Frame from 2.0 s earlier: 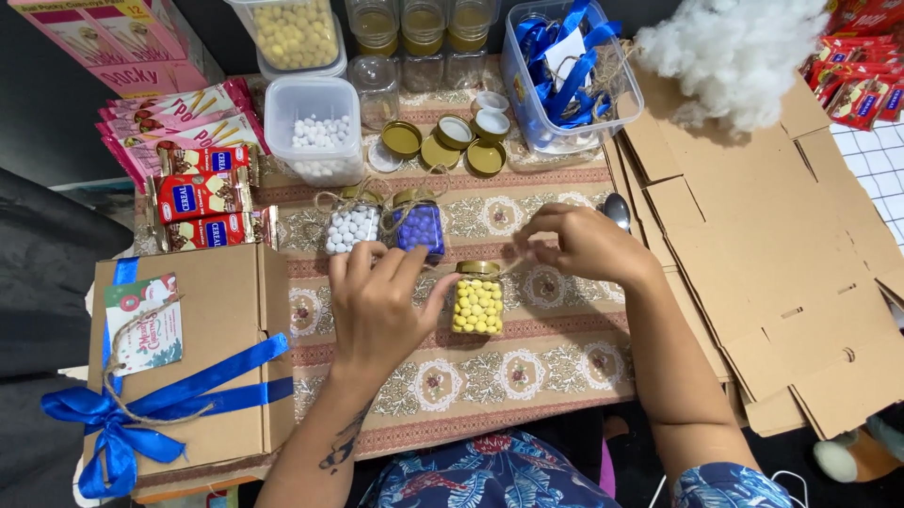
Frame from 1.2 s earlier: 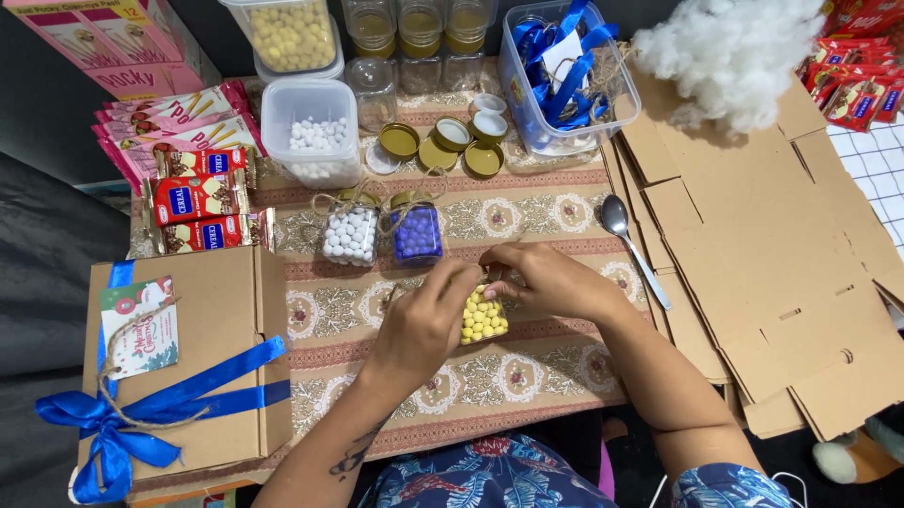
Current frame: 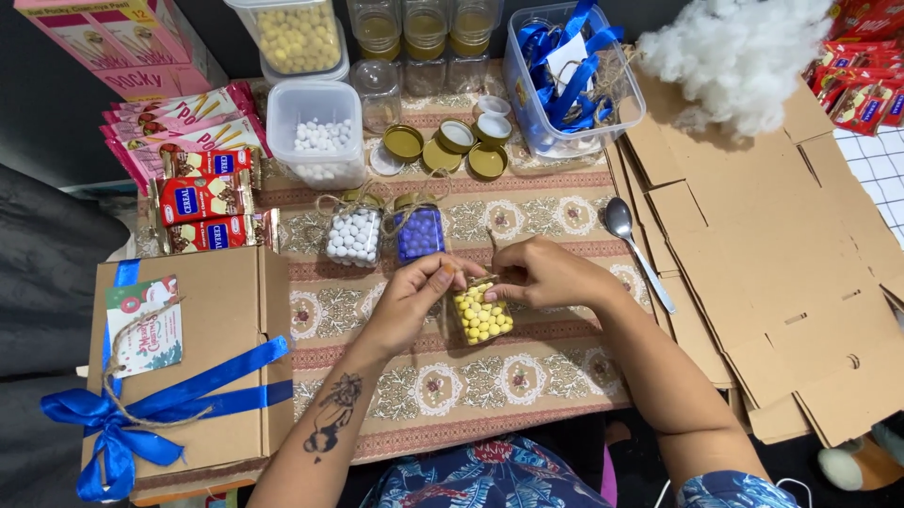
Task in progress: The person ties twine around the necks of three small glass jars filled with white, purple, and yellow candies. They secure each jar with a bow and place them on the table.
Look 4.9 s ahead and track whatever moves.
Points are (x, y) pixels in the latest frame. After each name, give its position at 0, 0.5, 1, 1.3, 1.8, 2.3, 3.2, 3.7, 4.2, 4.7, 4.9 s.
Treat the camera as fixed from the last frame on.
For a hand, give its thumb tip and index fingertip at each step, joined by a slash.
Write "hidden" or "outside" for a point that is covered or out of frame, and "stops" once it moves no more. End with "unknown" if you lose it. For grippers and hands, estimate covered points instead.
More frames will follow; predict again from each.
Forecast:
jar of yellow candies: (482, 310) (477, 312) (474, 316) (477, 317) (470, 319) (475, 319) (471, 304) (482, 303) (478, 305) (462, 305) (458, 305)
left hand: (454, 267)/(466, 294) (460, 265)/(472, 275) (461, 276)/(476, 268) (475, 309)/(479, 281) (468, 288)/(473, 293) (471, 279)/(473, 284) (460, 274)/(447, 272) (465, 291)/(460, 284) (451, 282)/(460, 279) (458, 271)/(457, 282) (448, 280)/(450, 285)
right hand: (485, 297)/(499, 288) (484, 290)/(493, 290) (480, 293)/(472, 286) (463, 296)/(460, 285) (477, 271)/(464, 266) (481, 272)/(478, 271) (482, 283)/(476, 282) (481, 260)/(478, 260) (489, 286)/(461, 258) (470, 269)/(463, 265) (481, 278)/(485, 282)

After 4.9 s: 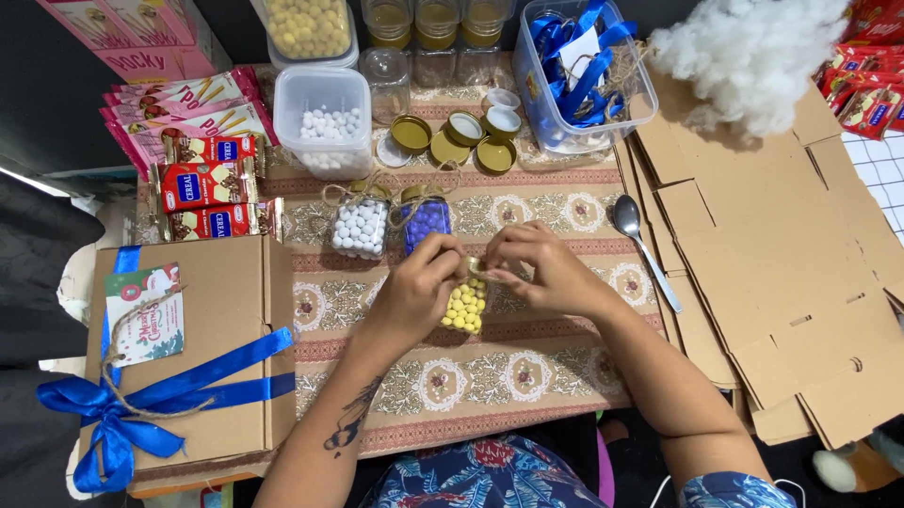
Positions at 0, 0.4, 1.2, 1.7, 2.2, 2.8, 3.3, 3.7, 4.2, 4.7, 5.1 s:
jar of yellow candies: (465, 301) (464, 298) (465, 294) (572, 187) (574, 165) stops
jar of purple candies: (427, 219) (427, 219) (427, 219) (427, 219) (427, 219) (427, 219) (427, 219) (427, 219) (431, 233) (574, 220) (586, 209)
jar of white candies: (360, 223) (360, 223) (360, 223) (360, 223) (360, 223) (360, 223) (360, 223) (360, 223) (360, 223) (368, 213) (381, 223)
metal spoon: (644, 248) (644, 248) (644, 248) hidden hidden (642, 249) (638, 169) (632, 135) (624, 97) stops
piece of twine: (475, 271) (475, 274) (456, 271) hidden hidden (581, 190) (581, 190) (581, 190) (581, 190) hidden hidden
left hand: (455, 275)/(457, 280) (436, 273)/(446, 277) (418, 241)/(417, 225) (427, 259)/(416, 215) (431, 264)/(425, 214) (431, 265)/(426, 217) (442, 266)/(425, 209) (435, 266)/(414, 206) (384, 258)/(381, 203) (398, 244)/(362, 193) (394, 250)/(343, 183)
right hand: (489, 274)/(492, 278) (508, 291)/(507, 288) (471, 337)/(456, 261) (576, 226)/(561, 167) (572, 191)/(563, 190) (637, 244)/(637, 231) (642, 183)/(633, 194) (576, 91)/(562, 54) (425, 275)/(426, 195) (576, 258)/(582, 202) (596, 249)/(602, 194)

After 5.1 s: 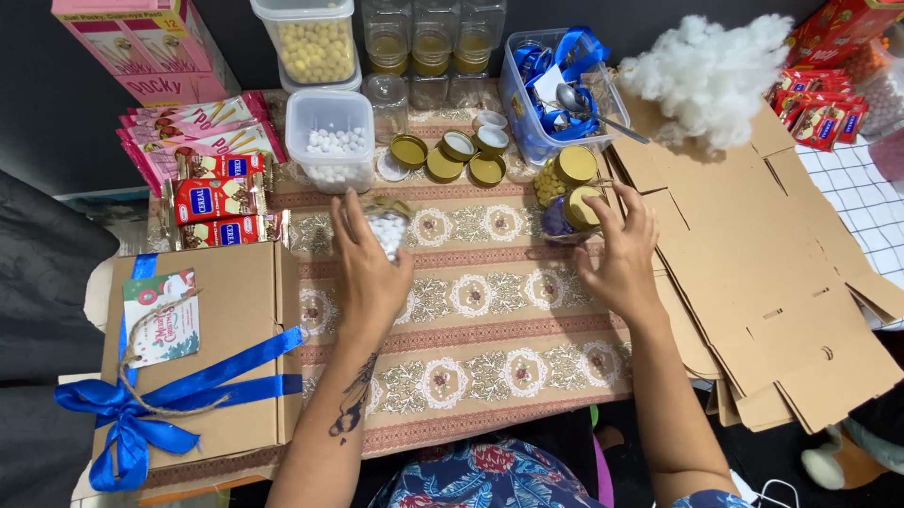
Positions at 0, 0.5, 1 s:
jar of white candies: (384, 230) (488, 240) (528, 202)
left hand: (397, 254)/(350, 192) (502, 274)/(460, 212) (540, 230)/(501, 171)
right hand: (582, 251)/(584, 198) (597, 252)/(610, 235) (616, 246)/(623, 240)

